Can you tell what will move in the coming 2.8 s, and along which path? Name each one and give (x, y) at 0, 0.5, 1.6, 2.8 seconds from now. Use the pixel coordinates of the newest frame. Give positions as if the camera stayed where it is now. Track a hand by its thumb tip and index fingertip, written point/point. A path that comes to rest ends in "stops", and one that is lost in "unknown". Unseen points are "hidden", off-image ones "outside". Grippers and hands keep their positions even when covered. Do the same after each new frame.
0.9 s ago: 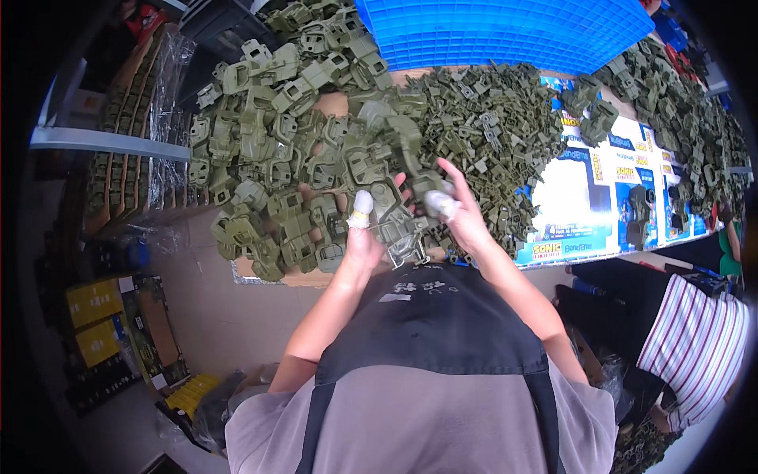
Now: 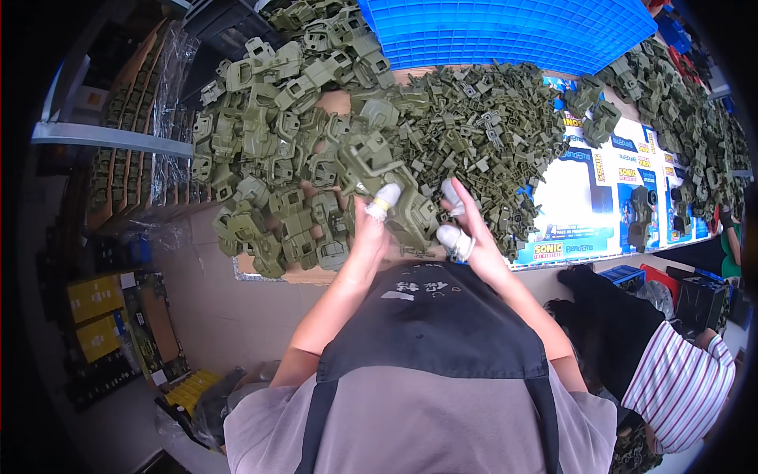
olive green plastic toy car body: (392, 192) (448, 248) (435, 267) (432, 267)
left hand: (388, 189)/(377, 173) (443, 260)/(461, 202) (432, 274)/(447, 234) (432, 276)/(446, 238)
right hand: (442, 229)/(451, 182) (467, 256)/(463, 214) (461, 268)/(449, 245) (451, 267)/(444, 246)

